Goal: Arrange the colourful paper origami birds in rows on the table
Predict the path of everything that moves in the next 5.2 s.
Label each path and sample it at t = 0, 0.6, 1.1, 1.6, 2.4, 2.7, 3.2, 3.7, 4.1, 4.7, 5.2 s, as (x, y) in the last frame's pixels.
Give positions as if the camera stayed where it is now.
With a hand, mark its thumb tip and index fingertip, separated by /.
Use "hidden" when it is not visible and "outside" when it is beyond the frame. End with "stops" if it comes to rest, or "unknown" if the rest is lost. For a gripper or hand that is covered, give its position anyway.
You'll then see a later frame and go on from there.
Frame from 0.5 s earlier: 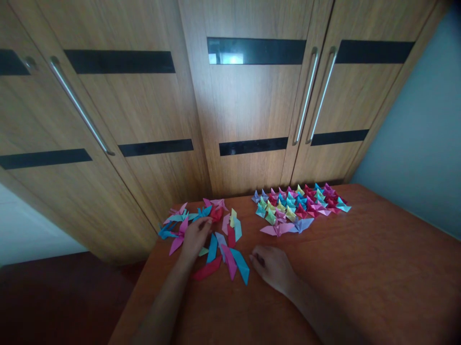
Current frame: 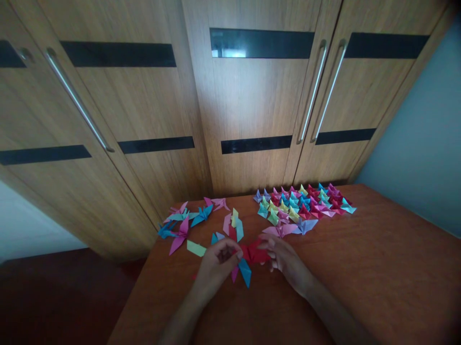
red origami crane: (253, 253) (252, 257) (259, 268) (261, 272) (250, 246) (254, 248) (311, 234) (321, 229) (320, 224) (321, 223) (324, 224)
left hand: (243, 252)/(239, 255) (246, 264)/(249, 268) (251, 271)/(254, 278) (239, 274)/(242, 281) (245, 251)/(245, 258) (249, 256)/(247, 264) (243, 250)/(248, 258) (238, 244)/(245, 256) stops
right hand: (269, 242)/(259, 240) (258, 257)/(257, 255) (271, 263)/(266, 264) (285, 261)/(281, 270) (260, 257)/(263, 258) (263, 253)/(262, 258) (322, 246)/(323, 245) (332, 236)/(334, 239) (326, 231)/(329, 234) stops

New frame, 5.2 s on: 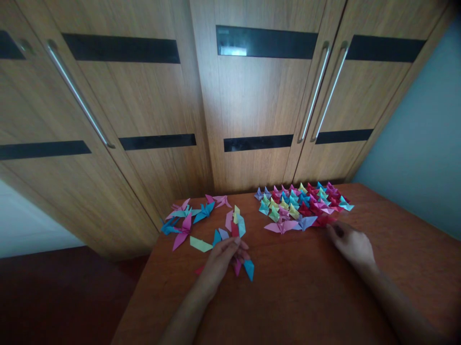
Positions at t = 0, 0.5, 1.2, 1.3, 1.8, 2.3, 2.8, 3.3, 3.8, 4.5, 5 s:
blue origami crane: (205, 212) (205, 212) (210, 207) (210, 206) (251, 234) (267, 245) (261, 249) (260, 257) (267, 262) (266, 251) (263, 246)
left hand: (241, 237)/(247, 249) (220, 228)/(224, 229) (210, 204)/(207, 206) (209, 205)/(208, 209) (242, 239)/(247, 236) (270, 268)/(272, 258) (256, 255)/(258, 255) (254, 260)/(258, 262) (261, 261)/(262, 269) (251, 252)/(250, 255) (248, 246)/(250, 254)
right hand: (328, 227)/(330, 230) (264, 245)/(266, 253) (263, 249)/(265, 256) (263, 249)/(265, 256) (273, 238)/(264, 244) (265, 246)/(264, 240) (268, 243)/(266, 243) (263, 256)/(262, 261) (276, 256)/(271, 262) (284, 247)/(283, 256) (284, 243)/(286, 255)

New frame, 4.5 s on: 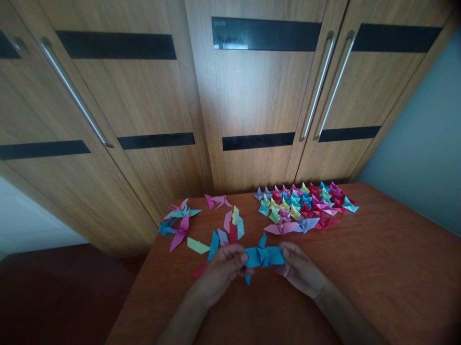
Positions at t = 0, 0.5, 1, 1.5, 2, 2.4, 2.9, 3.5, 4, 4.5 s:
blue origami crane: (264, 256) (260, 250) (255, 242) (255, 244) (347, 215) (356, 228) (346, 220) (345, 218) (348, 221) (348, 221)
left hand: (248, 256)/(247, 259) (245, 250)/(247, 258) (244, 245)/(243, 252) (250, 249)/(248, 254) (249, 246)/(250, 253) (248, 246)/(249, 253) (247, 246)/(249, 252) (247, 245)/(249, 252) (237, 238)/(240, 244) (180, 227)/(174, 220)
right hand: (283, 251)/(282, 260) (283, 247)/(285, 260) (283, 234)/(283, 247) (263, 249)/(261, 253) (350, 226)/(351, 227) (361, 235)/(364, 235) (350, 227)/(352, 228) (348, 225)/(351, 227) (311, 229)/(308, 228) (262, 248)/(262, 255)

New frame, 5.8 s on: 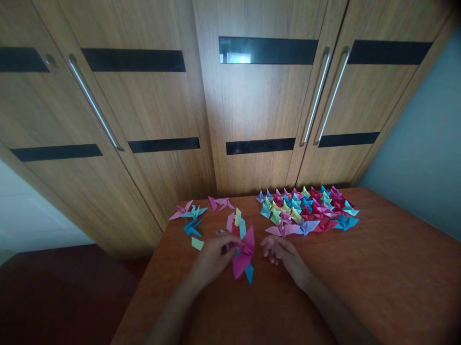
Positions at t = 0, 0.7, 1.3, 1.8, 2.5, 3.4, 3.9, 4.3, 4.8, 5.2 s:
magenta origami crane: (245, 252) (262, 252) (263, 257) (263, 253) (252, 237) (297, 229) (380, 227) (373, 223) (367, 219) (367, 218)
left hand: (238, 249)/(244, 249) (255, 258)/(260, 258) (259, 260)/(259, 267) (247, 257)/(247, 262) (246, 241)/(247, 248) (252, 248)/(257, 253) (257, 250)/(261, 258) stops
right hand: (269, 241)/(263, 249) (266, 247)/(268, 247) (270, 254)/(268, 260) (284, 248)/(285, 258) (274, 245)/(275, 253) (310, 241)/(311, 242) (385, 234)/(390, 235) (374, 229)/(380, 230) (369, 226)/(374, 225) (370, 226)/(374, 226)

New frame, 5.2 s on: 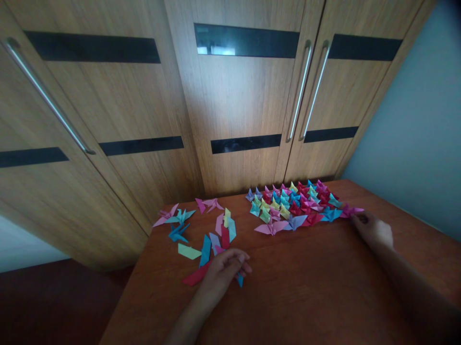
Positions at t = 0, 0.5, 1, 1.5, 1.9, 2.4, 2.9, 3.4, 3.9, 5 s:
blue origami crane: (178, 233) (178, 233) (178, 233) (178, 233) (178, 233) (178, 233) (180, 235) (200, 231) (239, 255) (240, 261)
left hand: (246, 255)/(249, 260) (246, 255)/(249, 260) (245, 254)/(249, 260) (244, 254)/(248, 258) (215, 238)/(218, 236) (170, 236)/(171, 227) (175, 242)/(175, 231) (198, 239)/(197, 230) (234, 254)/(235, 244) (237, 267)/(240, 271)
right hand: (352, 217)/(355, 216) (351, 217)/(356, 217) (352, 217)/(356, 217) (355, 218)/(355, 217) (283, 232)/(280, 233) (258, 262)/(255, 266) (256, 260)/(253, 265) (253, 253)/(250, 256) (241, 246)/(242, 251) (246, 258)/(241, 262)

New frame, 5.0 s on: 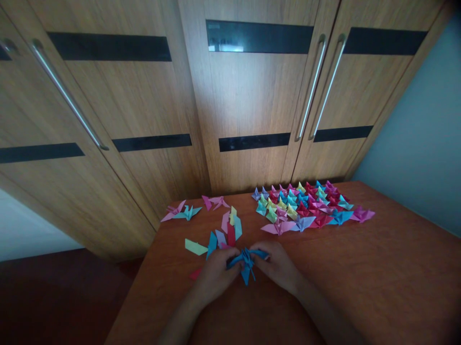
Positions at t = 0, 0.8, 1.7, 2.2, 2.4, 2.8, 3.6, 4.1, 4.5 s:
blue origami crane: (247, 259) (251, 255) (244, 237) (249, 244) (265, 236) (361, 225) (357, 225) (358, 225) (360, 227)
left hand: (243, 264)/(246, 268) (237, 257)/(240, 265) (242, 244)/(242, 253) (248, 252)/(244, 267) (249, 253)/(247, 268) (247, 249)/(253, 266) (248, 250)/(252, 265) (246, 249)/(252, 264) (230, 236)/(234, 240)
right hand: (252, 256)/(248, 260) (270, 243)/(273, 257) (255, 247)/(254, 240) (257, 246)/(257, 250) (273, 240)/(273, 242) (367, 232)/(370, 233) (361, 230)/(366, 231) (365, 230)/(371, 229) (300, 232)/(297, 229)

